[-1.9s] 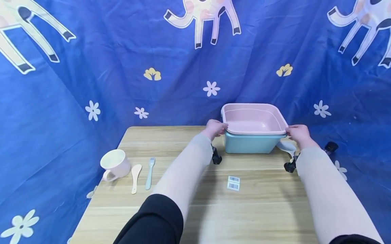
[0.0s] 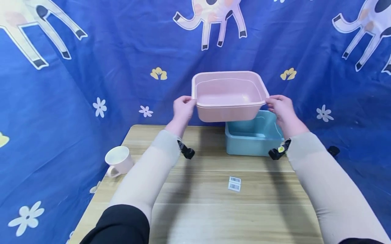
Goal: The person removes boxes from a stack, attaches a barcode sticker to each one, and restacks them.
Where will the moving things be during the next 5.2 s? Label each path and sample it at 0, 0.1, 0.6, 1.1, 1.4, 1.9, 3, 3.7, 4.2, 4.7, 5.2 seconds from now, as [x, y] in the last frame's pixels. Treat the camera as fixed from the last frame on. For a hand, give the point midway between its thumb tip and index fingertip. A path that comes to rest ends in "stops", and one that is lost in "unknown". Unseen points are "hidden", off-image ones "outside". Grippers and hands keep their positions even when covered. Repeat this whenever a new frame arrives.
pink plastic basin: [230, 96] [219, 95] [186, 109] [185, 126] [187, 131] stops
white barcode sticker: [235, 180] [235, 180] [235, 180] [235, 180] [235, 180] [235, 180] [235, 180] [231, 175] [229, 163] [228, 160] [226, 158]
white barcode sticker: [234, 187] [234, 187] [234, 187] [234, 187] [234, 187] [234, 187] [234, 187] [230, 183] [231, 171] [229, 167] [225, 168]
light blue sticker backing sheet: [235, 184] [235, 184] [235, 184] [235, 184] [235, 184] [235, 184] [235, 184] [231, 179] [230, 167] [229, 163] [225, 163]
left hand: [185, 99] [176, 100] [143, 111] [143, 128] [147, 134] [145, 134] [214, 180] [216, 178] [216, 168] [214, 165] [215, 163]
right hand: [256, 98] [247, 99] [209, 117] [202, 134] [201, 137] [203, 139] [232, 183] [226, 178] [224, 165] [224, 158] [215, 162]

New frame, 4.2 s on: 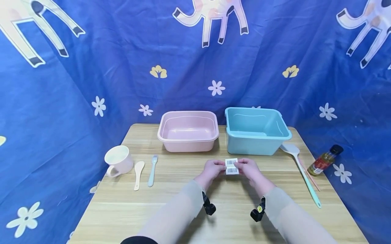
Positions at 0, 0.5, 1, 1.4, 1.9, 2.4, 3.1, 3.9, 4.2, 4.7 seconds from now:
right hand: [225, 165] [225, 158] [217, 162] [217, 163] [216, 164] [215, 163] [219, 161] [225, 159] [227, 158] [231, 158]

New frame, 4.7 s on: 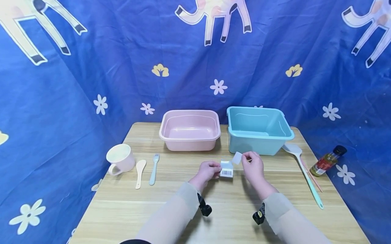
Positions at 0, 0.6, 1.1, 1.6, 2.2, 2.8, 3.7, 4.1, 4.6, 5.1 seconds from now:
white barcode sticker: [237, 158] [238, 157] [237, 157] [234, 158] [232, 159] [230, 158] [236, 163] [240, 162] [249, 158] [257, 154]
left hand: [212, 169] [210, 173] [206, 166] [221, 158] [220, 158] [217, 160] [221, 164] [226, 162] [236, 158] [244, 154]
right hand: [233, 157] [234, 157] [233, 157] [228, 158] [222, 162] [219, 163] [232, 163] [235, 162] [243, 159] [251, 155]

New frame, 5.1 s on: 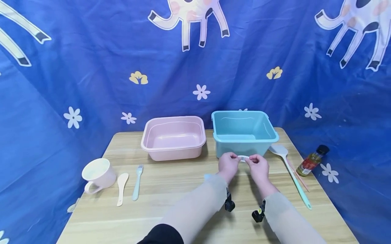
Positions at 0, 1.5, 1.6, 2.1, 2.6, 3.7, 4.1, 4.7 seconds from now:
white barcode sticker: [243, 159] [246, 150] stops
left hand: [231, 159] [235, 154] stops
right hand: [237, 160] [239, 151] stops

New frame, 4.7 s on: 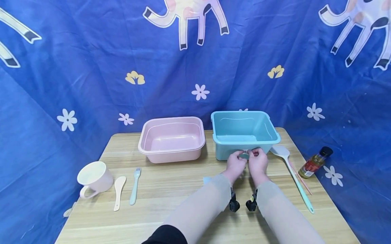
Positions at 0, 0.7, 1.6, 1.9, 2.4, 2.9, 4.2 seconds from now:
left hand: [235, 155] [235, 155] [235, 155] [234, 156] [236, 156] [236, 155] [191, 179]
right hand: [241, 152] [241, 152] [241, 153] [240, 154] [240, 154] [242, 152] [209, 186]

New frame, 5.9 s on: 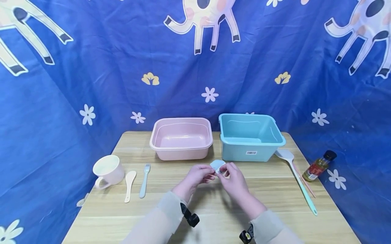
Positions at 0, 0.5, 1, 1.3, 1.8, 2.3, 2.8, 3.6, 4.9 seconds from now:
light blue sticker backing sheet: [218, 166] [215, 169] [215, 169] [215, 170] [213, 169] [211, 168] [211, 168] [211, 185] [215, 192]
left hand: [205, 171] [207, 173] [208, 173] [207, 175] [201, 174] [199, 173] [197, 173] [197, 187] [208, 177]
right hand: [209, 174] [208, 174] [208, 174] [210, 174] [212, 173] [215, 173] [220, 172] [223, 171] [209, 172]

